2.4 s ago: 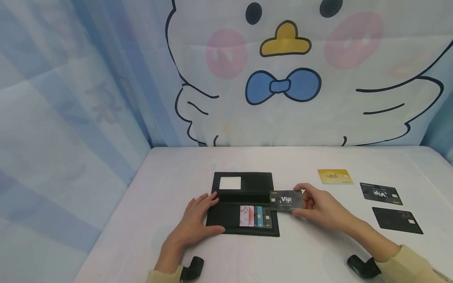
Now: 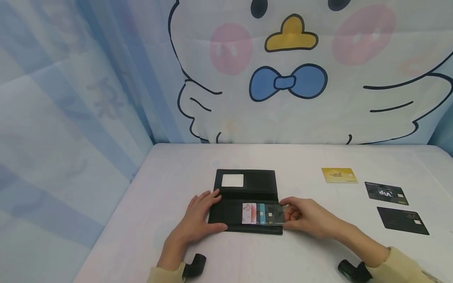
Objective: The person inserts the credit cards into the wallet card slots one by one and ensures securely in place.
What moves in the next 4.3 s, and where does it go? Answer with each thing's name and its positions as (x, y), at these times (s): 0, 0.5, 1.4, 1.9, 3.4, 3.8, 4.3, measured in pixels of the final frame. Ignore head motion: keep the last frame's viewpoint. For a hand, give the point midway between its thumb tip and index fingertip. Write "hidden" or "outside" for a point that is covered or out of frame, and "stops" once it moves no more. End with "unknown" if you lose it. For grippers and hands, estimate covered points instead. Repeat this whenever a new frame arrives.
right hand: (281, 214) (275, 213) (274, 215) (275, 216) (323, 206) (358, 207) (383, 211)

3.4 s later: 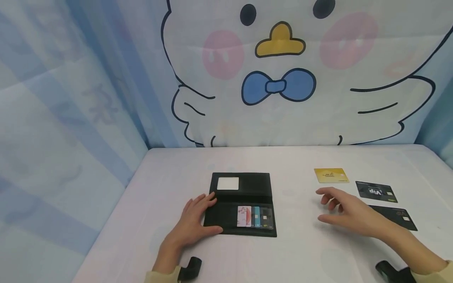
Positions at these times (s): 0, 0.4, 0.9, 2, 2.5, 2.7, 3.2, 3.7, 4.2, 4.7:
plain black chip card: (395, 217) (395, 217) (395, 217) hidden hidden hidden (384, 210) (354, 201) (324, 195) (297, 189)
right hand: (315, 205) (349, 206) (374, 209) unknown

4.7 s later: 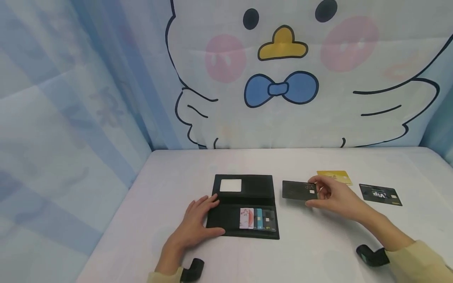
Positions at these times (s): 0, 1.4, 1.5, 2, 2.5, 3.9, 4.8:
plain black chip card: (299, 191) (266, 184) (264, 184) (259, 185) (258, 185) (253, 185) (249, 186)
right hand: (307, 193) (273, 184) (272, 184) (267, 184) (266, 183) (260, 185) (252, 185)

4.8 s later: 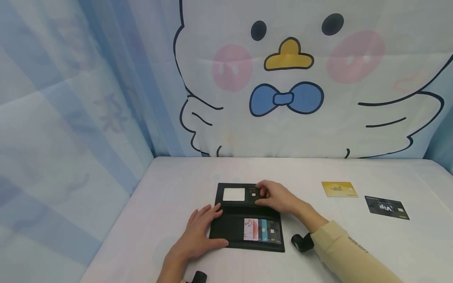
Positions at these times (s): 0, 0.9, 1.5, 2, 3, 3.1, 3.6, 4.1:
right hand: (256, 194) (256, 193) (258, 193) (278, 188) (328, 184) (332, 184) (344, 185) (346, 188)

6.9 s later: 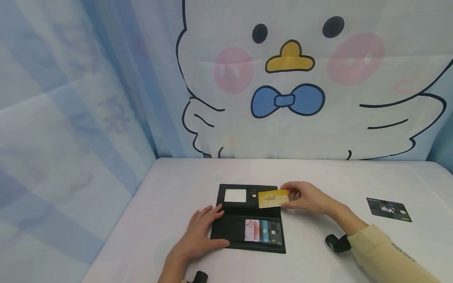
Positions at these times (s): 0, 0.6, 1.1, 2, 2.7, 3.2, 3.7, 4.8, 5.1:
gold card: (274, 198) (273, 200) (272, 195) (271, 194) (268, 198) (267, 196) (265, 195) (260, 194) (260, 195)
right hand: (281, 197) (280, 197) (278, 194) (276, 194) (271, 197) (276, 196) (272, 193) (261, 194) (261, 194)

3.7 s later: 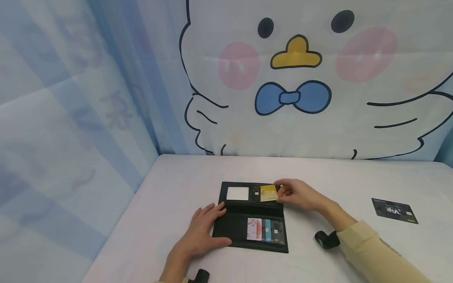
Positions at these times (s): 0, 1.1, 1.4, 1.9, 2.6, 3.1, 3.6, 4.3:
right hand: (275, 191) (264, 192) (263, 193) (264, 193) (279, 189) (305, 191) (339, 192) (390, 203)

